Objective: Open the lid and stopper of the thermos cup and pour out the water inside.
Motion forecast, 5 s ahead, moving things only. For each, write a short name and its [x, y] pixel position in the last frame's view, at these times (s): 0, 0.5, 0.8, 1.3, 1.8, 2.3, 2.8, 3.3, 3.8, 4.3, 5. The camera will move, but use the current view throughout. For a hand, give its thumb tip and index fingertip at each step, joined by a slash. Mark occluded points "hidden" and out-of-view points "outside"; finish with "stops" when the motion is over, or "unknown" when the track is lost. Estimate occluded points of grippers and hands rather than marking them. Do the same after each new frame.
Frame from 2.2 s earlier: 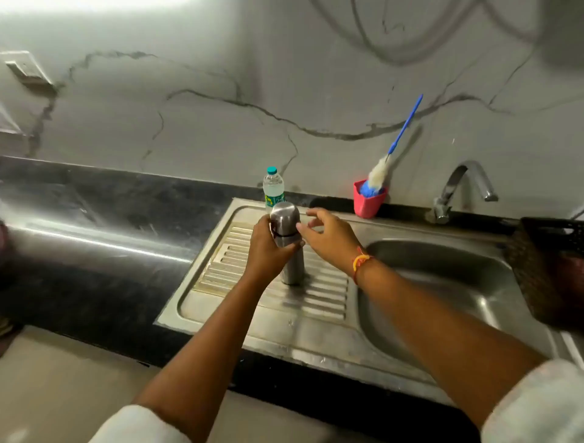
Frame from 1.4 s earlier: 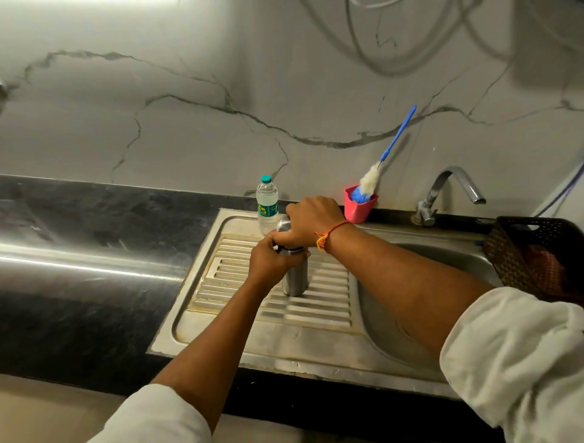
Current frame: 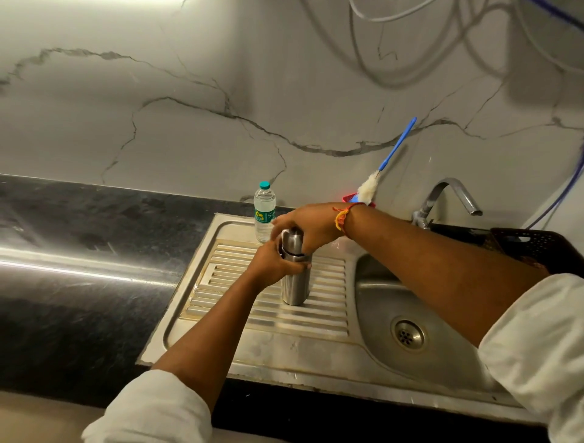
steel cup-shaped thermos lid: [293, 241] [293, 236] [299, 231] [335, 250] [326, 344] stops
black thermos stopper: hidden hidden hidden [296, 232] [296, 232] [296, 232] [294, 230] [293, 231] [294, 236] [293, 231] [308, 218]
left hand: [306, 269]/[297, 246] [306, 270]/[299, 244] [307, 271]/[300, 241] [307, 296]/[282, 258] [299, 324]/[272, 281] [299, 304]/[269, 264] [318, 263]/[298, 239] [314, 264]/[301, 240] stops
right hand: [296, 253]/[272, 235] [297, 244]/[285, 220] [310, 245]/[287, 219] [332, 258]/[336, 246] [328, 358]/[323, 334] [313, 310]/[322, 290] [281, 241]/[298, 223] [281, 240]/[297, 226] [302, 245]/[278, 232] [287, 242]/[294, 224] [305, 233]/[296, 212]

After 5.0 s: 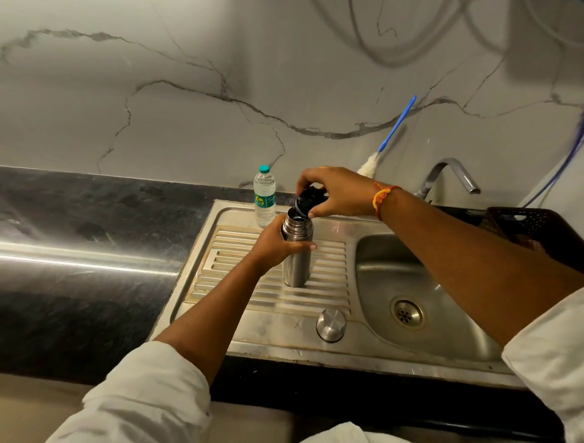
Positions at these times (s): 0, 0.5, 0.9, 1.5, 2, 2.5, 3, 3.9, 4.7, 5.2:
stainless steel thermos body: [297, 255] [296, 249] [296, 249] [296, 249] [296, 249] [326, 240] [444, 264] [475, 293] [469, 290] [471, 287]
black thermos stopper: [310, 199] [303, 261] [285, 319] [283, 319] [286, 315] stops
left hand: [313, 248]/[299, 221] [285, 273]/[269, 242] [263, 289]/[249, 261] [266, 283]/[254, 258] [301, 266]/[283, 234] [334, 247]/[319, 222] [444, 269]/[431, 248] [421, 295]/[392, 244] [410, 301]/[391, 249] [420, 296]/[391, 254]
right hand: [308, 213]/[298, 192] [302, 277]/[290, 257] [291, 332]/[278, 311] [279, 325]/[280, 298] [310, 247]/[313, 234] [335, 239]/[339, 217] [439, 258]/[430, 238] [451, 284]/[445, 267] [449, 295]/[442, 268] [449, 294]/[442, 264]

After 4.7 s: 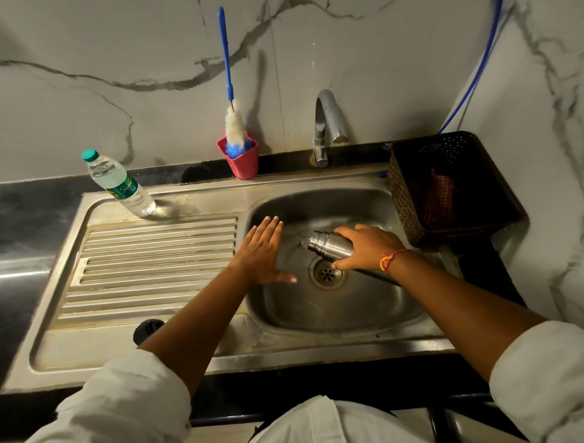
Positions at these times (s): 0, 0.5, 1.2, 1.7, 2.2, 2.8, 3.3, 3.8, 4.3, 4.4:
stainless steel thermos body: [358, 256] [359, 252] [364, 248] [366, 249] [364, 248] [360, 246] [360, 237] [358, 246] [362, 239] [366, 241]
left hand: [297, 279]/[279, 220] [299, 276]/[279, 225] [293, 278]/[277, 224] [292, 281]/[277, 226] [291, 284]/[276, 227] [287, 284]/[276, 228] [285, 284]/[275, 226] [278, 282]/[272, 225] [285, 281]/[270, 225] [289, 284]/[271, 228]
right hand: [333, 267]/[335, 232] [335, 265]/[335, 228] [338, 264]/[335, 226] [337, 268]/[336, 234] [334, 272]/[332, 237] [331, 273]/[329, 239] [327, 268]/[329, 232] [321, 276]/[330, 240] [330, 272]/[337, 238] [333, 275]/[340, 240]

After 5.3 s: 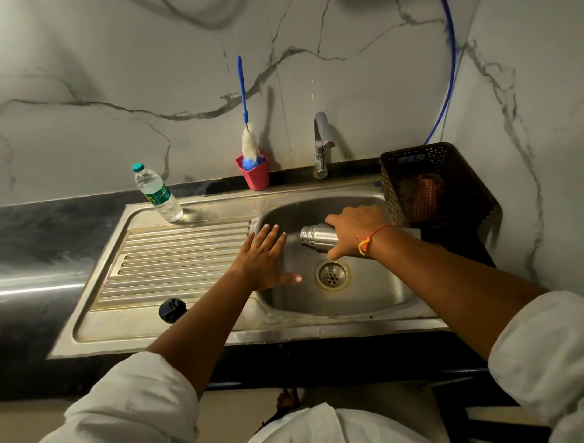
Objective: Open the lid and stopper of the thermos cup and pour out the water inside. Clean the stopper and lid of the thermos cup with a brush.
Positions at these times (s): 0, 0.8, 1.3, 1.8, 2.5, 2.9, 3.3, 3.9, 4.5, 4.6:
stainless steel thermos body: [358, 239] [185, 233] [164, 240] stops
blue and white bottle brush: [247, 125] [247, 125] [247, 125] [247, 125] [247, 125] [248, 125] [239, 103] [232, 97] [229, 124] [241, 158]
left hand: [303, 274]/[283, 231] [192, 249]/[179, 221] [167, 253]/[158, 230] [171, 253]/[157, 226] [227, 227]/[216, 217] [239, 200]/[225, 189] [236, 193]/[222, 182] [235, 191]/[220, 178] [215, 177]/[224, 181] [213, 176]/[232, 183]
right hand: [329, 256]/[334, 229] [157, 242]/[168, 202] [134, 247]/[146, 211] [140, 247]/[153, 210] [231, 156]/[244, 154] [232, 92]/[244, 95] [216, 63]/[227, 71] [210, 57]/[217, 62] [226, 106]/[227, 100] [239, 148]/[236, 139]

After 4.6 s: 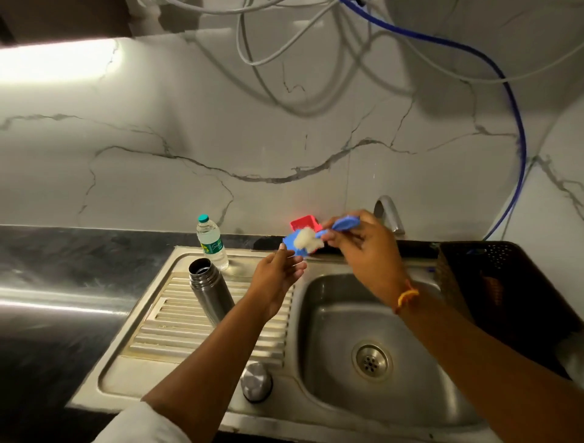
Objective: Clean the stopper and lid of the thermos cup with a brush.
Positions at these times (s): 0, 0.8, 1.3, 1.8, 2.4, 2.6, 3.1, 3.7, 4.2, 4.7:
steel cup-shaped thermos lid: [256, 382] [256, 382] [271, 372] [297, 316] [299, 292] [291, 297] [280, 295] [269, 291] [283, 288] [273, 286]
blue and white bottle brush: [318, 236] [324, 313] [334, 340] [354, 325] [339, 302] [338, 304] [337, 312] [331, 321] [332, 315] [337, 314]
left hand: [282, 246]/[297, 254] [292, 348]/[278, 326] [278, 376]/[268, 351] [295, 314]/[292, 315] [294, 295]/[301, 297] [284, 297]/[291, 295] [273, 295]/[278, 291] [276, 288]/[280, 278] [283, 291]/[288, 282] [269, 288]/[274, 278]
right hand: [328, 233]/[327, 225] [348, 341]/[346, 330] [361, 378]/[354, 363] [372, 356]/[363, 362] [358, 327]/[354, 327] [355, 333]/[352, 334] [351, 346]/[349, 340] [345, 349]/[337, 333] [344, 344]/[337, 329] [350, 344]/[343, 328]

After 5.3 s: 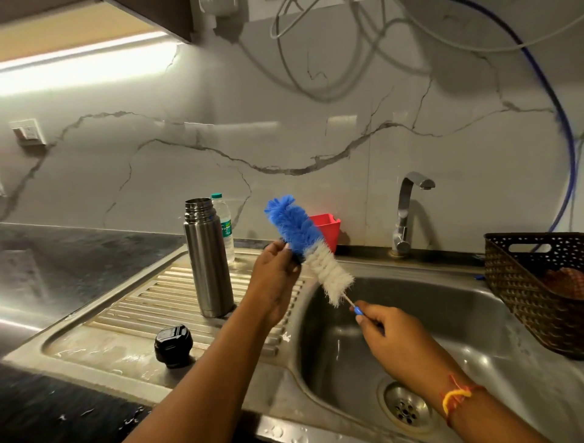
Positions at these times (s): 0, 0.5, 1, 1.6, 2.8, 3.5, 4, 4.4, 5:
steel cup-shaped thermos lid: [292, 251] [279, 242] [283, 239] [289, 237] [270, 252] [275, 254] [267, 249] [278, 242] hidden
blue and white bottle brush: [345, 296] [360, 281] [357, 281] [357, 285] [362, 286] [341, 294] [364, 291] [362, 296] [345, 296]
left hand: [287, 245]/[294, 240] [270, 238]/[275, 236] [285, 247]/[287, 238] [294, 252]/[296, 238] [254, 234]/[269, 240] [274, 243]/[282, 241] [254, 242]/[268, 244] [266, 246]/[274, 245] [293, 250]/[303, 246]
right hand: [359, 314]/[348, 303] [375, 298]/[364, 287] [374, 298]/[366, 282] [370, 306]/[360, 287] [375, 300]/[362, 284] [354, 310]/[341, 293] [377, 301]/[361, 295] [367, 307]/[356, 306] [353, 311]/[339, 304]

